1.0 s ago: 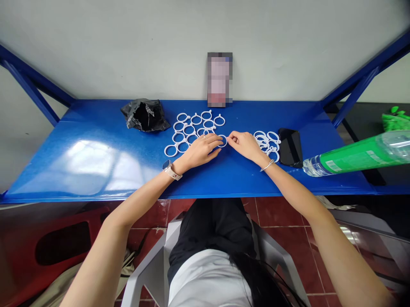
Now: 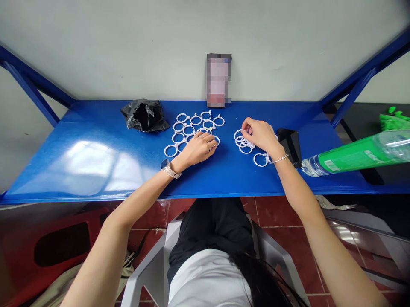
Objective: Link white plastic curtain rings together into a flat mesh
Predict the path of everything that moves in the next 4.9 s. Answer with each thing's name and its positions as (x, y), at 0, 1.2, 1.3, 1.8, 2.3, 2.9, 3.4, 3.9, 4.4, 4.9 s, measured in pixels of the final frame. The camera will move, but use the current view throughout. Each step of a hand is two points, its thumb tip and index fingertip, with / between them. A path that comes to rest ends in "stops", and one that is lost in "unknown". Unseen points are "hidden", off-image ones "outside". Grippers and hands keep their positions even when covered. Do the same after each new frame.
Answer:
white plastic curtain ring: (240, 136) (227, 136) (228, 136) (228, 137) (239, 133) (229, 138) (226, 145) (218, 132) (218, 133) (218, 137)
white plastic curtain ring: (242, 142) (230, 151) (231, 150) (230, 150) (231, 159) (230, 165) stops
white plastic curtain ring: (246, 147) (244, 160) stops
left hand: (216, 146)/(217, 147) (228, 152)/(228, 148) (228, 152)/(229, 148) (230, 151)/(226, 155) (232, 157)/(225, 164) (225, 149)/(227, 138) (224, 153)/(224, 150) (217, 141)/(216, 141) (221, 144)/(219, 125) (223, 147)/(220, 129)
right hand: (243, 131)/(243, 131) (227, 133)/(228, 131) (227, 133)/(228, 130) (225, 135)/(227, 132) (233, 127)/(229, 126) (228, 131)/(222, 131) (225, 139)/(215, 137) (227, 136)/(226, 130) (229, 135)/(227, 136) (228, 137)/(227, 138)

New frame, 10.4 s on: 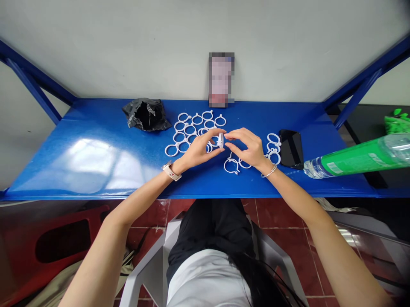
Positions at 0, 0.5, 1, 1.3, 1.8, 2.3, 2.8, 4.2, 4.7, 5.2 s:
left hand: (224, 149)/(226, 133) (222, 150)/(226, 128) (225, 154)/(227, 135) (227, 155)/(228, 142) (226, 154)/(226, 141) (224, 146)/(225, 155) (224, 145)/(226, 134) (227, 151)/(226, 134) (226, 149)/(225, 129) (225, 149)/(225, 129)
right hand: (225, 144)/(222, 139) (234, 136)/(227, 134) (231, 140)/(225, 135) (222, 150)/(219, 143) (220, 148)/(216, 145) (227, 143)/(220, 137) (227, 137)/(226, 138) (231, 139)/(231, 143) (227, 140)/(227, 138) (226, 139)/(227, 138)

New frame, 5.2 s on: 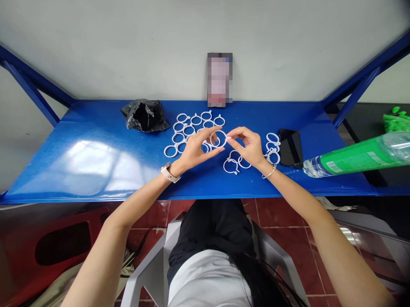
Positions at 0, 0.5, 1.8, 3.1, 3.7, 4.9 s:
white plastic curtain ring: (218, 139) (218, 141) (216, 139) (219, 135) (226, 133) (223, 132)
white plastic curtain ring: (230, 166) (230, 166) (230, 166) (230, 166) (230, 166) (220, 140)
left hand: (225, 149)/(224, 129) (224, 149)/(223, 133) (225, 145)/(221, 136) (216, 132)/(214, 144) (217, 141)/(216, 147) (220, 146)/(215, 145)

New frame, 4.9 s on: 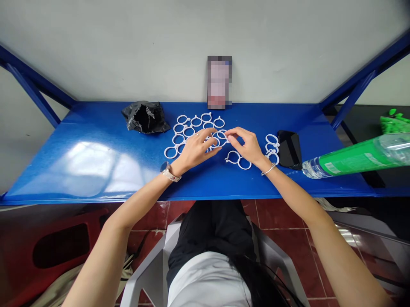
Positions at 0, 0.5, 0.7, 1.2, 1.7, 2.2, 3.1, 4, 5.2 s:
left hand: (220, 147)/(215, 146) (221, 145)/(219, 127) (222, 148)/(219, 124) (223, 149)/(222, 130) (223, 149)/(221, 130) (221, 147)/(220, 128) (224, 149)/(222, 131) (216, 139)/(216, 135) (214, 137)/(215, 135)

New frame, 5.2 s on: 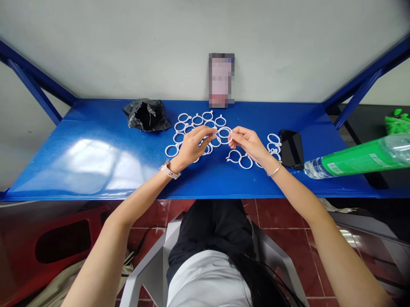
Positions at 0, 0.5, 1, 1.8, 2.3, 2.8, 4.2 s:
white plastic curtain ring: (225, 135) (224, 135) (221, 139) (222, 141) (227, 144) (225, 143) (220, 139)
left hand: (215, 136)/(216, 133) (218, 138)/(218, 133) (215, 138)/(215, 142) (223, 146)/(222, 131) (231, 159)/(232, 131) (226, 150)/(229, 128) (224, 148)/(226, 129)
right hand: (229, 134)/(228, 139) (230, 133)/(228, 138) (228, 136)/(226, 141) (226, 136)/(224, 142) (221, 143)/(220, 148) (221, 142)/(221, 142) (228, 137)/(226, 138)

